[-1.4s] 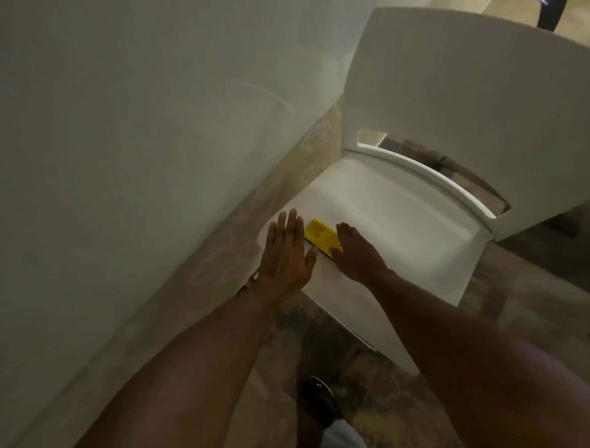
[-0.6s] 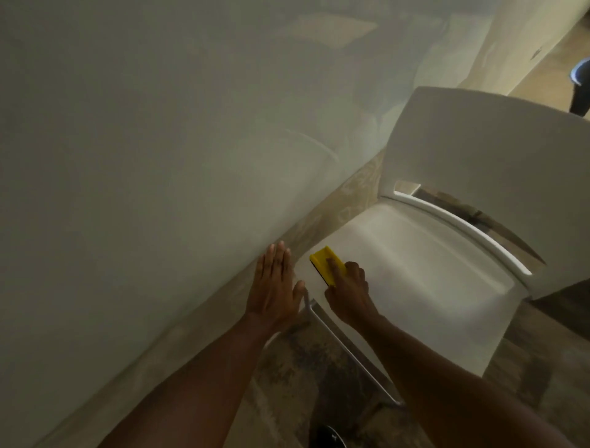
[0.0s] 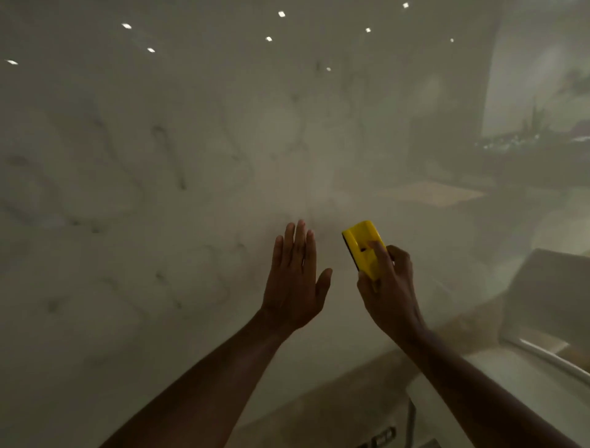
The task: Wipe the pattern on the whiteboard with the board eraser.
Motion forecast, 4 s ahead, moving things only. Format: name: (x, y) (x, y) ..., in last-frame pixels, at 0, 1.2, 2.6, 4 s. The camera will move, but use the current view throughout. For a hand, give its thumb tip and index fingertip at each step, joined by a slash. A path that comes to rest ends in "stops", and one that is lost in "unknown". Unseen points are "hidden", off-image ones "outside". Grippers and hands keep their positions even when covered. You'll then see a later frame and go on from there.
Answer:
yellow board eraser: (367, 250) outside outside outside
left hand: (327, 266)/(307, 231) outside outside outside
right hand: (362, 279)/(373, 242) outside outside outside

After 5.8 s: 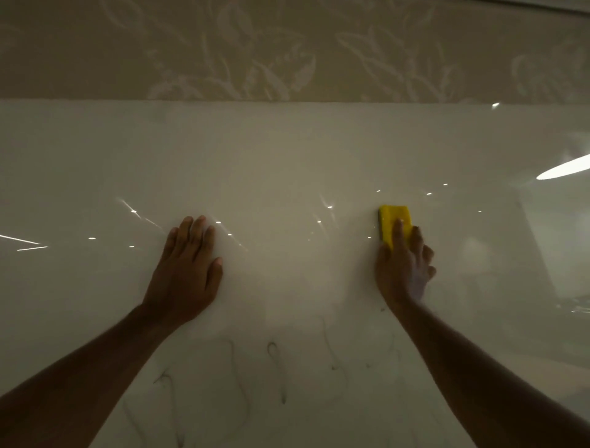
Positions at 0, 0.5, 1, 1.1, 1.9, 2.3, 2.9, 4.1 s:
yellow board eraser: (396, 230) (416, 213) (459, 270) (470, 278) (360, 361) (358, 302) (257, 343) outside
left hand: (215, 257)/(206, 230) (273, 246)/(260, 221) (288, 252)/(277, 224) (290, 253)/(278, 223) (291, 267)/(277, 237) (240, 277)/(229, 247) (101, 318)/(96, 283) (5, 384)/(8, 339)
right hand: (385, 250)/(399, 222) (408, 231)/(423, 203) (453, 288)/(462, 263) (459, 296)/(477, 272) (377, 386)/(359, 360) (355, 335)/(357, 300) (262, 381)/(251, 345) outside

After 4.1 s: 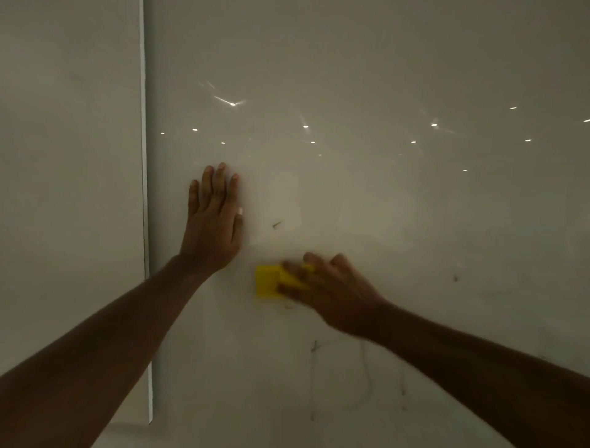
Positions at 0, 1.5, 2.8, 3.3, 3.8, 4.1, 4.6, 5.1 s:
yellow board eraser: (285, 282) (344, 386) (381, 322) (430, 365) (459, 425) (548, 304) outside outside
left hand: (236, 208)/(232, 175) (271, 248)/(263, 215) (300, 284)/(286, 250) (336, 281)/(324, 248) (361, 278)/(348, 246) (383, 274)/(372, 244) (417, 271)/(406, 239) (421, 273)/(409, 241)
right hand: (312, 290)/(282, 280) (376, 396)/(341, 386) (398, 345)/(378, 320) (447, 379)/(423, 362) (494, 436)/(458, 428) (553, 334)/(549, 304) outside outside

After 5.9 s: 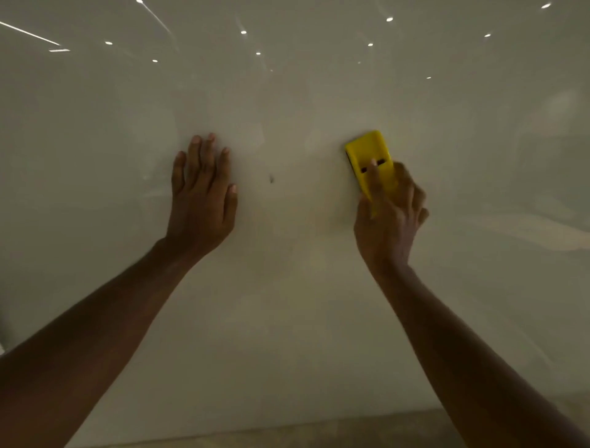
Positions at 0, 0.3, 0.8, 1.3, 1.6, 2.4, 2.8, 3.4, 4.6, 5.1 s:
yellow board eraser: (372, 166) (296, 261) (272, 224) (252, 236) (309, 91) (265, 45) outside outside (408, 101) (445, 165)
left hand: (228, 181)/(220, 146) (228, 183)/(218, 148) (181, 152)/(165, 116) (135, 128)/(106, 91) (105, 128)/(78, 94) (106, 144)/(75, 105) (106, 140)/(78, 104) (109, 144)/(82, 108) (169, 101)/(154, 65) (211, 103)/(195, 51)
right hand: (367, 198)/(375, 162) (319, 273)/(291, 259) (298, 238)/(267, 221) (280, 249)/(248, 235) (301, 131)/(308, 85) (259, 88)/(258, 46) outside (11, 17)/outside (382, 128)/(414, 95) (430, 195)/(463, 169)

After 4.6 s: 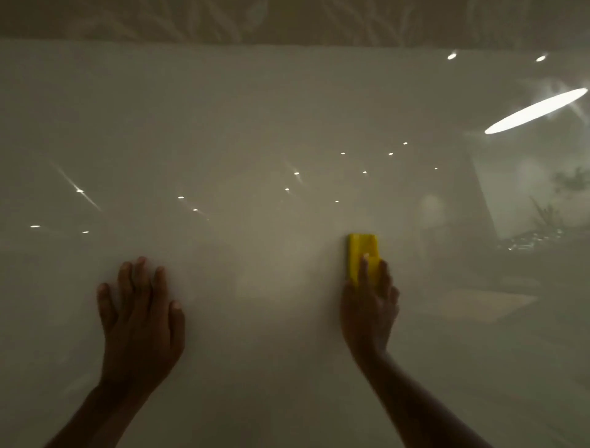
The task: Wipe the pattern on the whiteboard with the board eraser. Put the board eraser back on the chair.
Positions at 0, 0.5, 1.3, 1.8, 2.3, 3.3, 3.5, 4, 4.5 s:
yellow board eraser: (364, 260) (407, 296) (323, 236) (225, 233) (237, 157) (289, 390) (385, 368) outside outside
left hand: (171, 304)/(155, 276) (205, 292)/(188, 254) (213, 291)/(197, 260) (116, 296)/(93, 266) (64, 320)/(43, 286) (167, 335)/(147, 301) (230, 348)/(210, 314) outside/(444, 442) outside
right hand: (352, 281)/(366, 255) (407, 324)/(422, 297) (332, 266)/(324, 240) (234, 257)/(225, 230) (237, 186)/(234, 152) (309, 415)/(289, 398) (384, 400)/(387, 369) outside outside

